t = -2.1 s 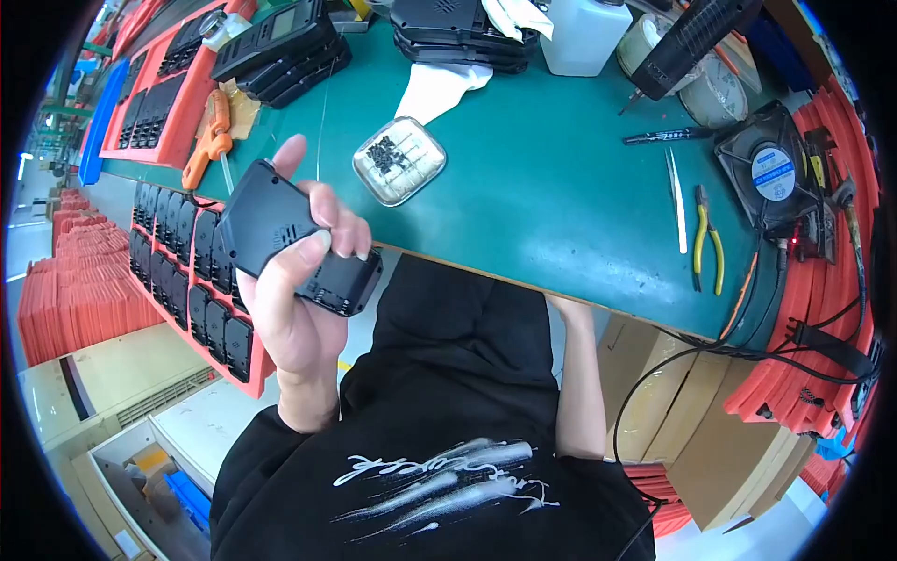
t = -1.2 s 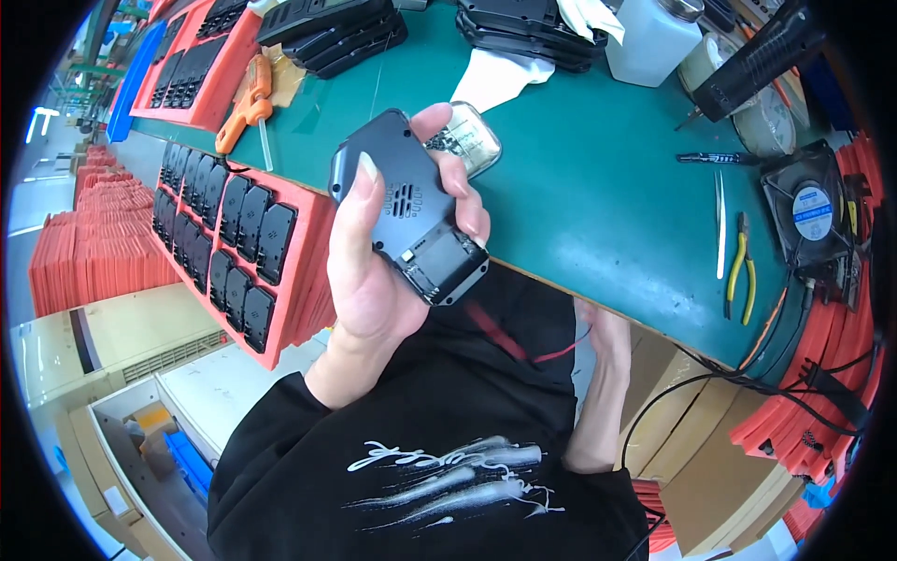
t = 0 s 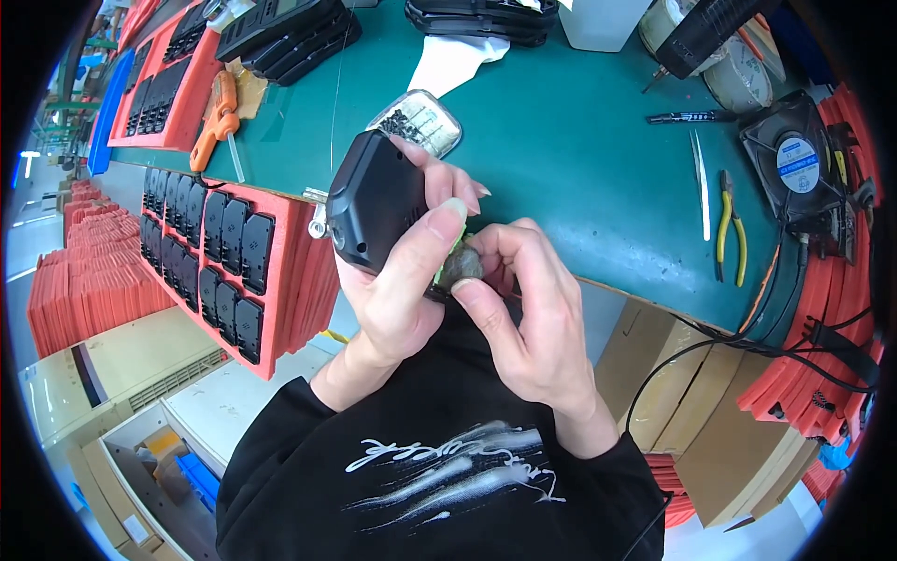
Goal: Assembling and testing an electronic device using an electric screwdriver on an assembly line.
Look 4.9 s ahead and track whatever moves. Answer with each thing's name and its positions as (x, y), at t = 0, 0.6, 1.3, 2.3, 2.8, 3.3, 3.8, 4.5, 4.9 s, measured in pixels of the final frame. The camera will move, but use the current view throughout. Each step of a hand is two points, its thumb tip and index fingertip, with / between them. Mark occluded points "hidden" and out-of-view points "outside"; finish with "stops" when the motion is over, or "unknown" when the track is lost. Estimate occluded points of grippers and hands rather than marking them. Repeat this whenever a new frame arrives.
black handheld electronic device: (392, 210) (491, 224) (599, 242) (589, 239) (583, 238) (477, 260) (352, 184) (494, 197) (511, 189)
green-taped power connector with red wire: (460, 264) hidden hidden hidden hidden hidden (521, 310) hidden hidden
left hand: (443, 214)/(424, 150) (522, 309)/(474, 117) (554, 364)/(551, 170) (546, 362)/(542, 172) (545, 360)/(531, 169) (535, 333)/(493, 206) (401, 247)/(345, 96) (527, 274)/(470, 125) (546, 291)/(490, 131)
right hand: (458, 285)/(478, 250) (474, 303)/(530, 230) (604, 281)/(595, 226) (598, 280)/(587, 220) (584, 279)/(582, 221) (474, 339)/(494, 276) (527, 339)/(546, 298) (570, 299)/(564, 271) (559, 295)/(552, 275)

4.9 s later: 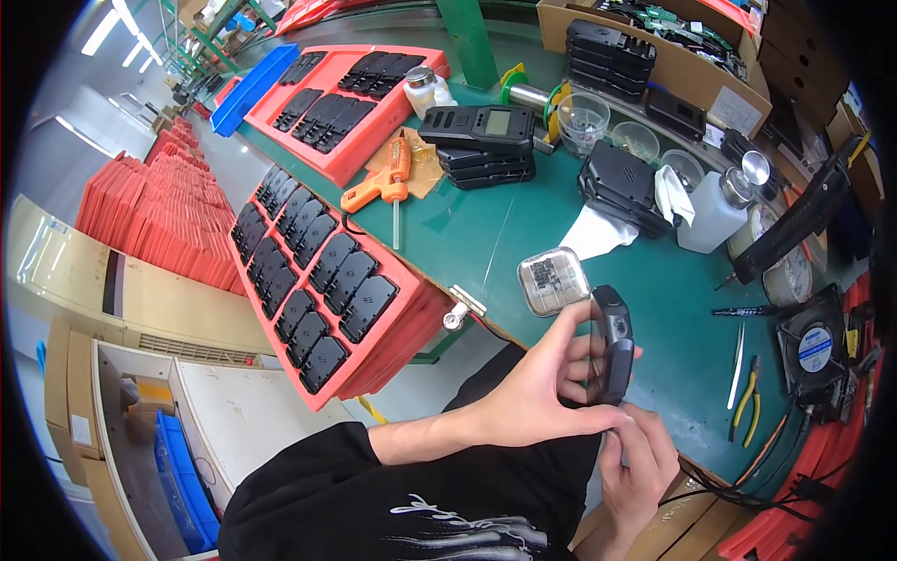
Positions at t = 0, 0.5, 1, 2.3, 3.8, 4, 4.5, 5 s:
black handheld electronic device: (611, 346) (618, 349) (655, 377) (658, 356) (652, 351) (654, 350) (654, 350) hidden
black electric screwdriver: (792, 222) (792, 222) (792, 222) (759, 268) (714, 354) (699, 351) (700, 351) (717, 354)
left hand: (616, 421)/(612, 302) (613, 419)/(619, 309) (609, 411)/(614, 308) (614, 394)/(641, 341) (618, 391)/(639, 335) stops
right hand: (614, 429)/(617, 413) (641, 421)/(657, 396) (698, 411)/(702, 391) (787, 205)/(827, 211) (780, 365)/(744, 337) (754, 353)/(721, 333) (758, 382)/(729, 327) (774, 345)/(740, 339)

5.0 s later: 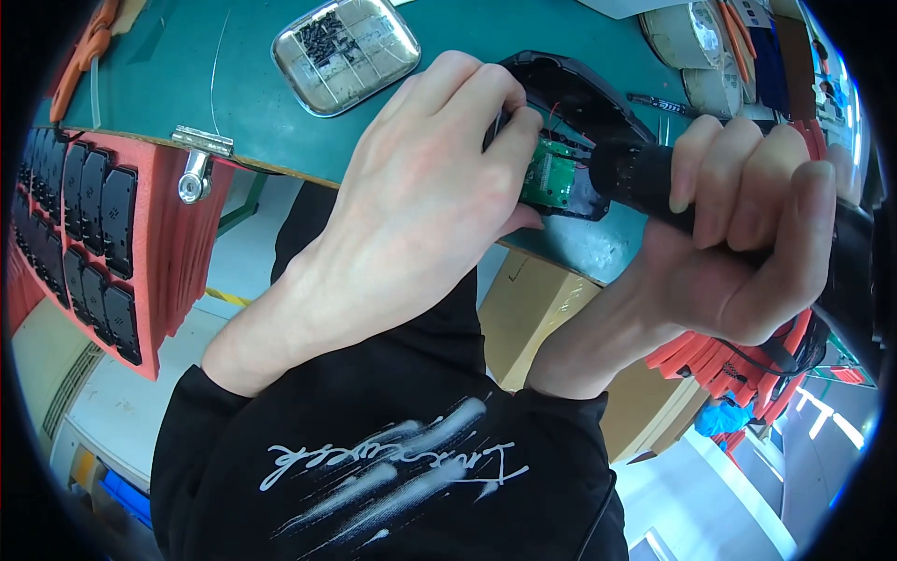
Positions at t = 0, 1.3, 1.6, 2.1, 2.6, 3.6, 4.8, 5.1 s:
black handheld electronic device: hidden (558, 151) (559, 152) (559, 152) (558, 153) (561, 147) (536, 178) (491, 274)
black electric screwdriver: (736, 203) (730, 293) (736, 295) (732, 297) (727, 285) (725, 71) stops
right hand: (851, 257)/(800, 208) (809, 438)/(843, 261) (824, 400)/(858, 223) (801, 381)/(843, 248) (781, 314)/(828, 235) (641, 119)/(649, 110) (527, 236)/(579, 212) (475, 379)/(572, 262)

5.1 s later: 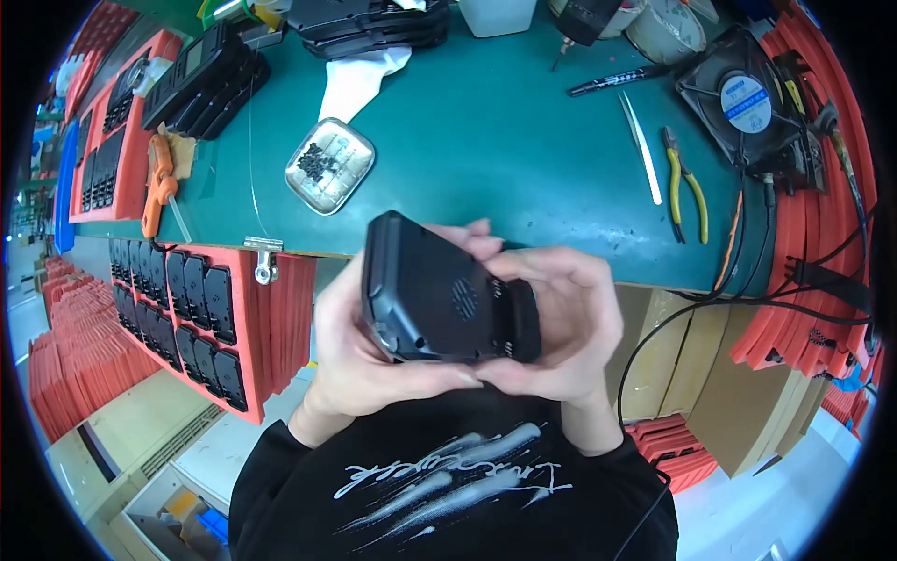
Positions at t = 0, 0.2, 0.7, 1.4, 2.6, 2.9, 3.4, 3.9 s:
black handheld electronic device: (446, 295) (359, 252) (307, 259) (300, 265) (343, 245) (341, 248) (353, 221) (511, 229)
left hand: (470, 380)/(445, 225) (363, 305)/(372, 190) (224, 299)/(352, 185) (297, 323)/(348, 196) (282, 324)/(400, 175) (280, 345)/(392, 184) (385, 265)/(395, 168) (477, 308)/(449, 173)
right hand: (470, 387)/(527, 269) (495, 337)/(508, 330) (511, 228)/(523, 204) (513, 222)/(524, 201) (415, 310)/(439, 265) (423, 312)/(430, 273) (423, 315)/(431, 251) (513, 265)/(510, 223)

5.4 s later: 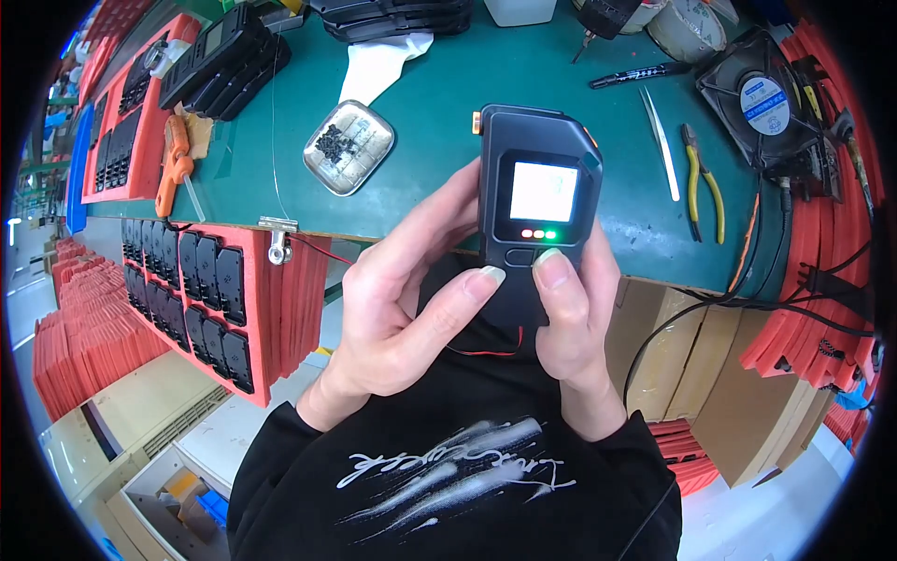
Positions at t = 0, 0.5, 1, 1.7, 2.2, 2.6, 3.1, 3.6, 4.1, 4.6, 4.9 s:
black handheld electronic device: (537, 213) (539, 214) (535, 213) (454, 282) (494, 241) (520, 234) stops
right hand: (547, 255)/(530, 198) (547, 255)/(531, 200) (538, 257)/(528, 200) (464, 338)/(474, 284) (479, 288)/(490, 260) (519, 272)/(491, 261) (528, 269)/(488, 259) stops

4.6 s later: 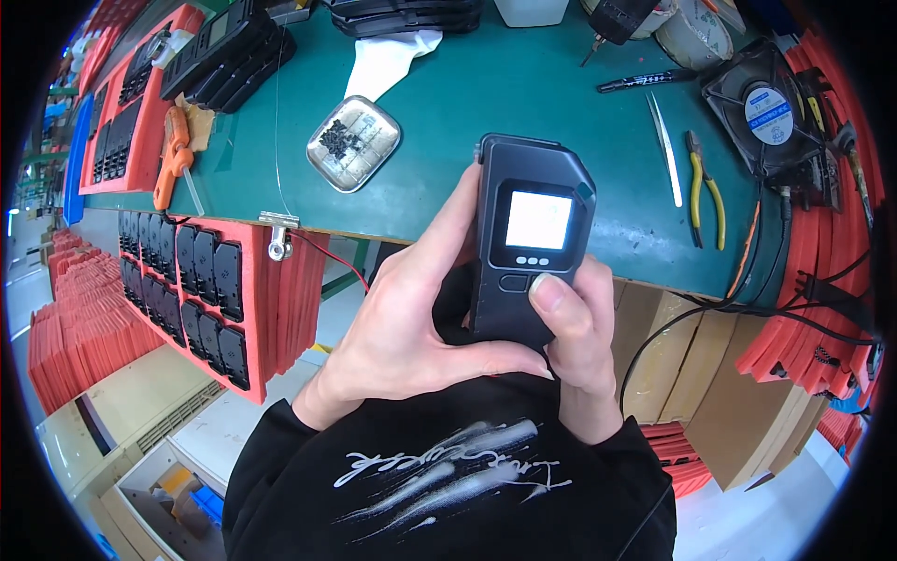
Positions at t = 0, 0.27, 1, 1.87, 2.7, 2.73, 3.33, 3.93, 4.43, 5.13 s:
black handheld electronic device: (531, 238) (531, 238) (525, 238) (416, 245) (403, 217) (404, 217) (440, 217) (471, 217) (487, 223) (449, 216)
left hand: (533, 375)/(486, 166) (532, 376)/(486, 166) (533, 362)/(481, 169) (490, 327)/(445, 179) (395, 238)/(426, 114) (410, 239)/(423, 115) (476, 302)/(451, 140) (500, 331)/(450, 165) (520, 351)/(470, 178) (509, 298)/(451, 145)
right hand: (536, 274)/(494, 264) (534, 276)/(497, 265) (525, 279)/(497, 264) (470, 358)/(504, 299) (499, 298)/(489, 268) (499, 297)/(491, 266) (556, 269)/(554, 243) (554, 264)/(579, 223) (553, 263)/(500, 223) (503, 297)/(499, 226)

